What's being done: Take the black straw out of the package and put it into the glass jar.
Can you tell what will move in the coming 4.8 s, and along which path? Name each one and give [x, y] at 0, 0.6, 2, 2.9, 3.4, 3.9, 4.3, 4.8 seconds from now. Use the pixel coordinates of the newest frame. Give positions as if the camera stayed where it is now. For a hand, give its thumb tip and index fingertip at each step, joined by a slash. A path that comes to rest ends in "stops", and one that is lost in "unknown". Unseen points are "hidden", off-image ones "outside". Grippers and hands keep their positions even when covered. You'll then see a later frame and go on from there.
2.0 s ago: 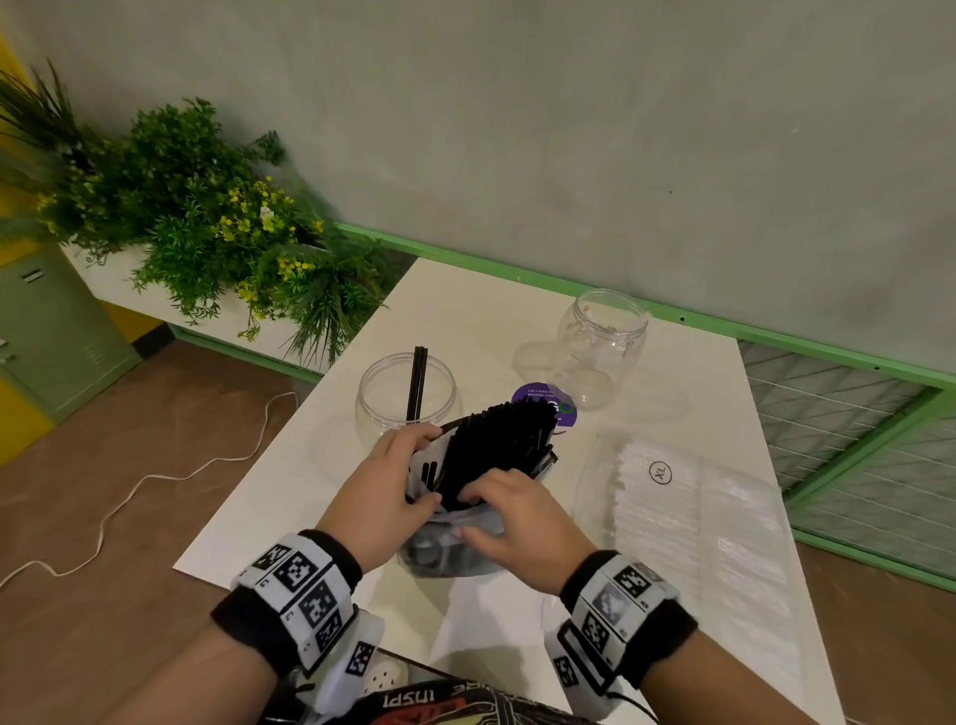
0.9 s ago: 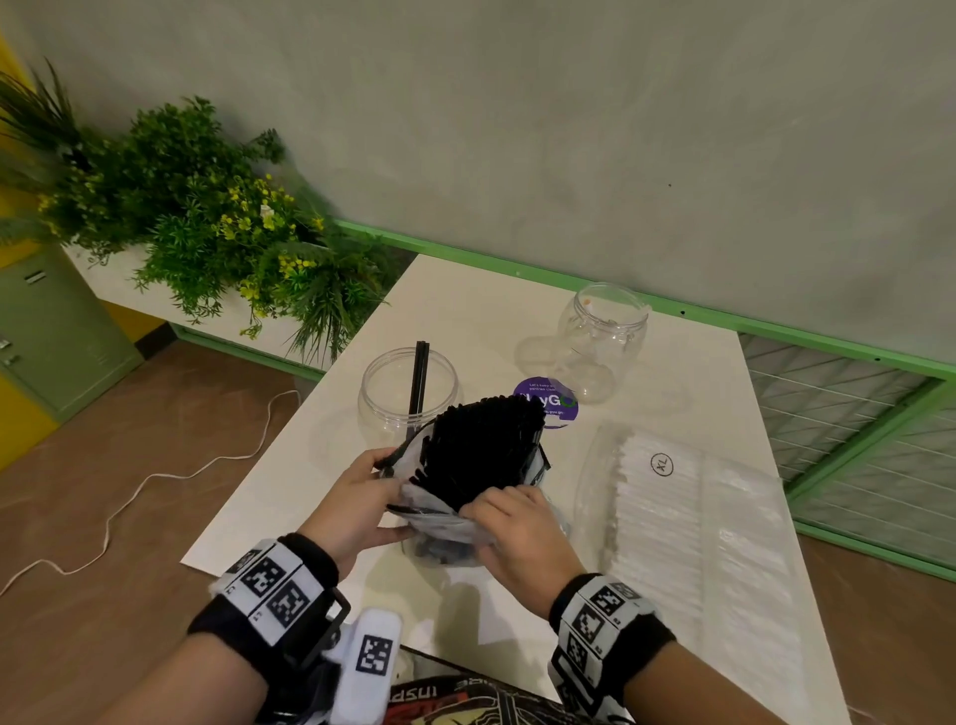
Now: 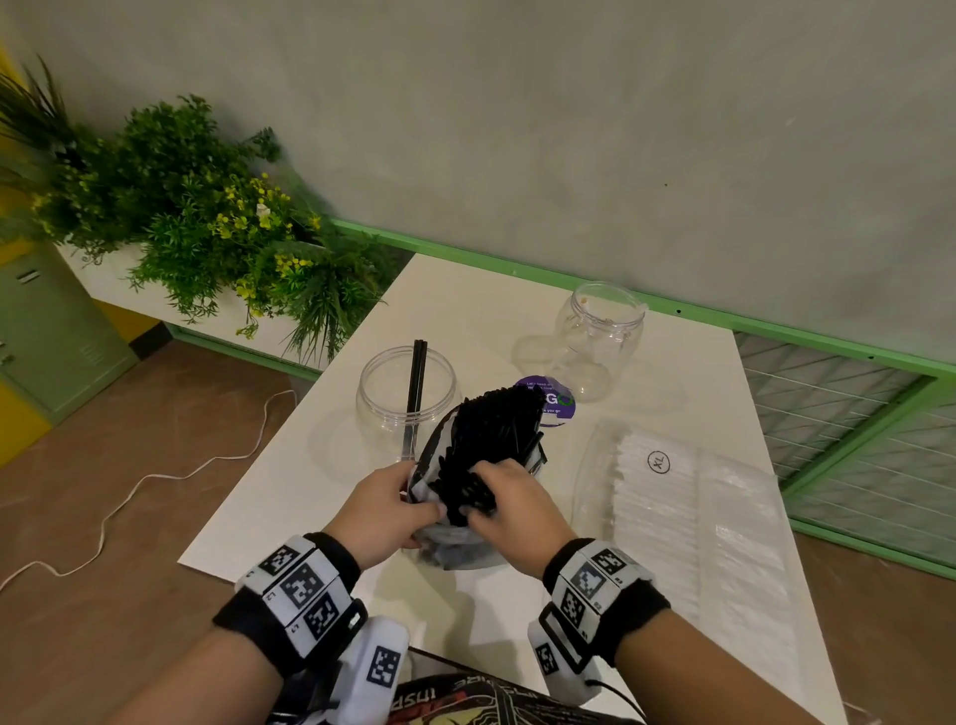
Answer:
plastic package of black straws: [472, 472] [473, 473] [478, 467] [488, 469] [485, 465] [487, 469] [498, 479] [499, 477]
left hand: [443, 512]/[438, 496] [441, 503]/[443, 493] [443, 509]/[453, 479] [447, 517]/[457, 490] [423, 508]/[445, 503] [429, 508]/[457, 492] [436, 511]/[466, 493] [433, 515]/[455, 500]
right hand: [464, 504]/[463, 478] [453, 496]/[462, 482] [464, 572]/[461, 502] [503, 532]/[487, 519] [478, 514]/[479, 486] [479, 509]/[486, 489] [529, 446]/[540, 394] [532, 430]/[575, 375]

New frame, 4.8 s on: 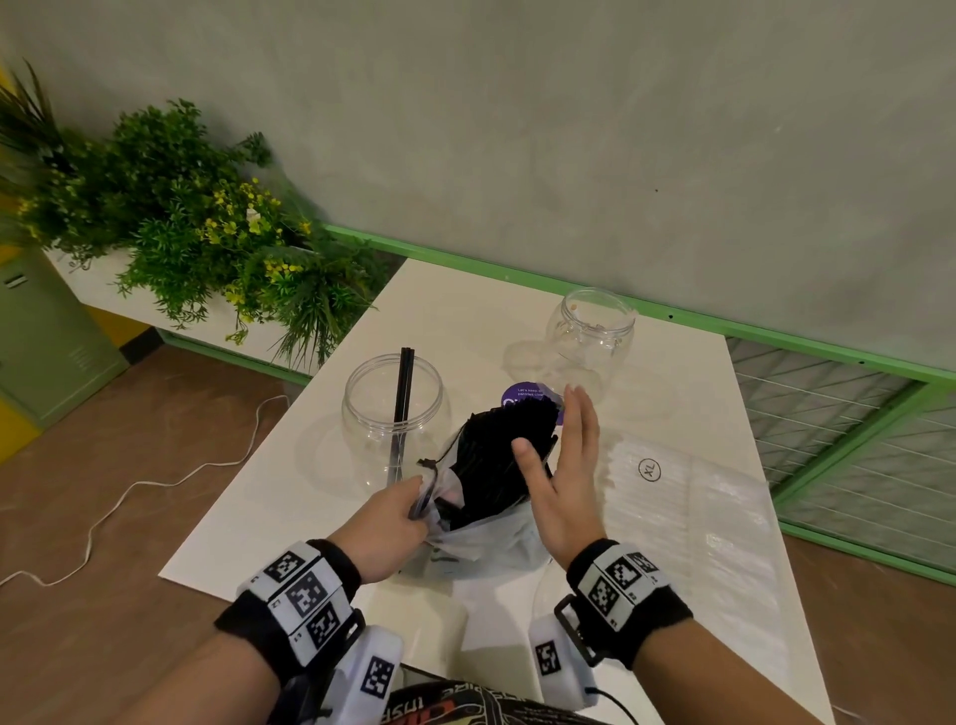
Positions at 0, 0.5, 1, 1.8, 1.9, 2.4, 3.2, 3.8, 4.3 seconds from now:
plastic package of black straws: [484, 489] [486, 490] [492, 478] [483, 474] [482, 473] [469, 492] [483, 467] stops
left hand: [418, 527]/[441, 512] [421, 523]/[461, 507] [429, 514]/[453, 497] [432, 517]/[447, 507] [434, 515]/[442, 508] [426, 522]/[430, 509] [432, 528]/[439, 517] [434, 512]/[447, 506] [436, 522]/[436, 513]
right hand: [517, 441]/[561, 385] [472, 479]/[503, 419] [515, 444]/[518, 436] [485, 503]/[500, 478] [472, 502]/[482, 482] [452, 459]/[451, 419] [455, 498]/[468, 495] [538, 467]/[557, 437] [477, 521]/[464, 495]

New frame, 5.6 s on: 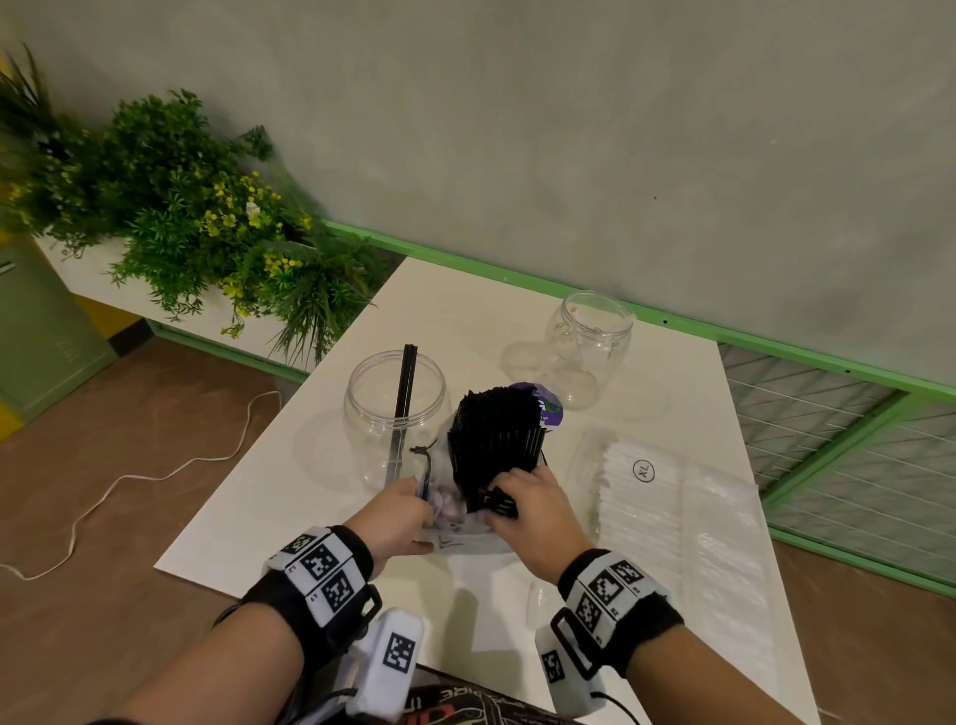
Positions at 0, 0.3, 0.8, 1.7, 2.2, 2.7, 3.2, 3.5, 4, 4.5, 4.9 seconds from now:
plastic package of black straws: [484, 471] [486, 472] [497, 480] [492, 473] [476, 495] [490, 479] [486, 478] [480, 481] [481, 499] [487, 514] [494, 511]
left hand: [423, 524]/[441, 510] [460, 505]/[461, 499] [471, 509]/[467, 508] [469, 519]/[462, 511] [467, 524]/[464, 509] [457, 533]/[447, 523] [450, 519]/[442, 450] [445, 498]/[423, 500] [435, 498]/[431, 489] [455, 518]/[454, 517] [476, 551]/[468, 495]
right hand: [476, 511]/[482, 494] [504, 476]/[505, 456] [553, 432]/[557, 380] [506, 482]/[501, 472] [455, 444]/[438, 426] [544, 482]/[557, 454] [486, 502]/[525, 465] [470, 526]/[525, 439] [480, 550]/[520, 494] [471, 553]/[501, 505] [486, 557]/[503, 498]

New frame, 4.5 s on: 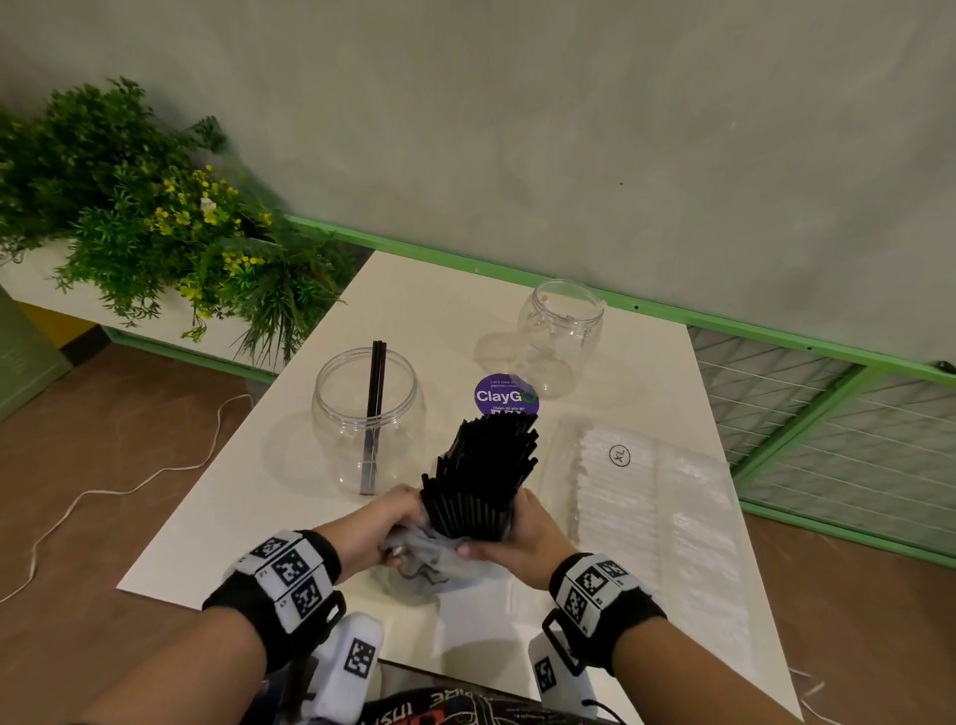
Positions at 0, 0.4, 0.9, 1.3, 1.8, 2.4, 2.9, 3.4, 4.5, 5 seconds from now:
plastic package of black straws: [465, 510] [471, 506] [355, 534] [212, 474] [210, 453] [224, 467] [252, 474] [252, 475] [263, 476] [260, 477]
bunch of black straws: hidden hidden hidden hidden hidden [291, 444] [299, 419] [290, 400] [392, 269] [365, 375]
left hand: [431, 516]/[430, 515] [454, 548]/[444, 492] [325, 585]/[334, 491] [201, 513]/[163, 450] [205, 495]/[177, 396] [221, 507]/[216, 431] [227, 502]/[217, 459] [226, 497]/[217, 472] [225, 489]/[222, 476] [224, 491]/[205, 486]
right hand: [451, 549]/[480, 498] [465, 552]/[480, 492] [339, 587]/[354, 499] [190, 524]/[218, 434] [190, 491]/[238, 419] [220, 471]/[249, 440] [237, 418]/[255, 407] [236, 386]/[237, 378] [389, 202]/[399, 190] [349, 333]/[362, 320]

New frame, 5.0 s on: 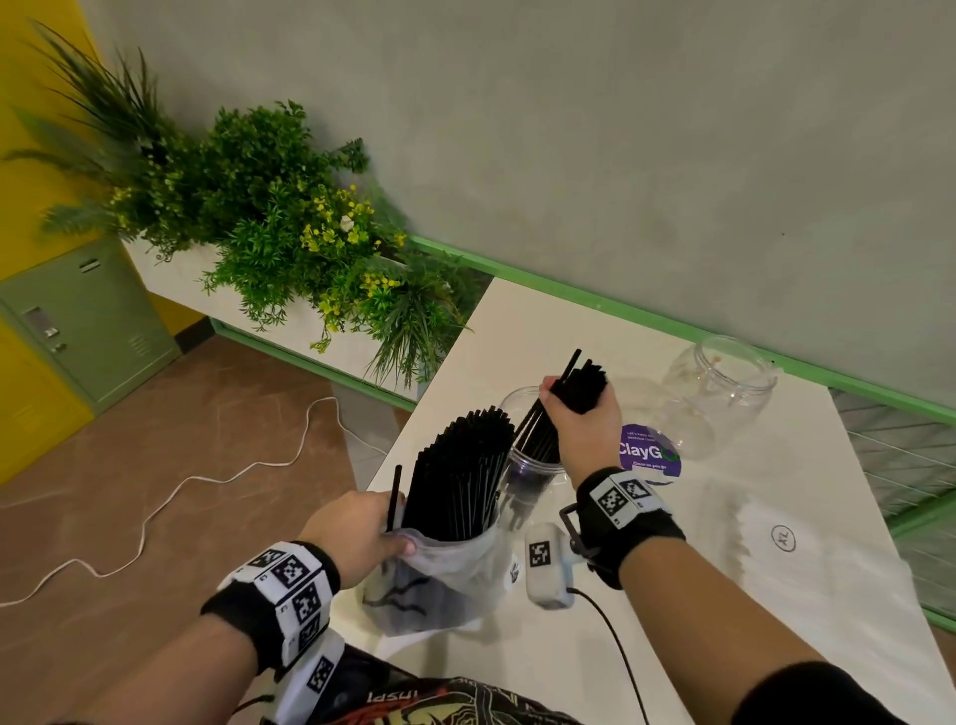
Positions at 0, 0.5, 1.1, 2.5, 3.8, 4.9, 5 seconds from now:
left hand: [413, 540]/[395, 532] [412, 540]/[389, 537] [414, 544]/[389, 537] [409, 545]/[384, 537] [414, 565]/[394, 558] [428, 574]/[415, 530] [429, 571]/[419, 527]
right hand: [545, 389]/[562, 378] [566, 387]/[611, 341] [582, 397]/[564, 366] [547, 378]/[539, 373] [447, 585]/[452, 500] [439, 556]/[458, 492] [443, 555]/[459, 496]

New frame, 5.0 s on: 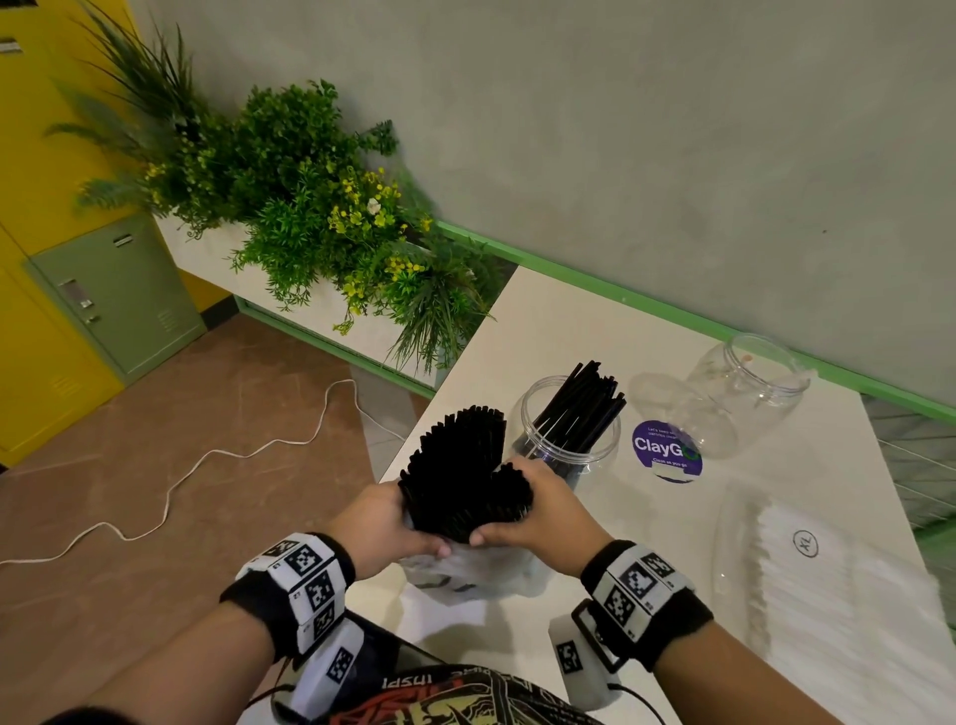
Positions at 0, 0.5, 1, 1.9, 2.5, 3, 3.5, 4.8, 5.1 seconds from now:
plastic package of black straws: [457, 507] [470, 512] [472, 516] [479, 520] stops
bunch of black straws: [506, 498] [526, 483] [561, 431] [652, 356] [565, 416] [560, 426] [563, 422] [560, 415] [569, 419]
left hand: [449, 553]/[440, 510] [452, 546]/[441, 492] [451, 540]/[443, 494] [440, 541]/[448, 507] [439, 540]/[447, 503] [437, 539]/[444, 499] [438, 541]/[446, 501] stops
right hand: [465, 538]/[482, 481] [483, 509]/[518, 485] [550, 380]/[559, 385] [702, 287]/[746, 251] [564, 381]/[580, 366] [572, 389]/[577, 364] [603, 384]/[573, 359] [553, 340]/[544, 336] [591, 359]/[587, 336]

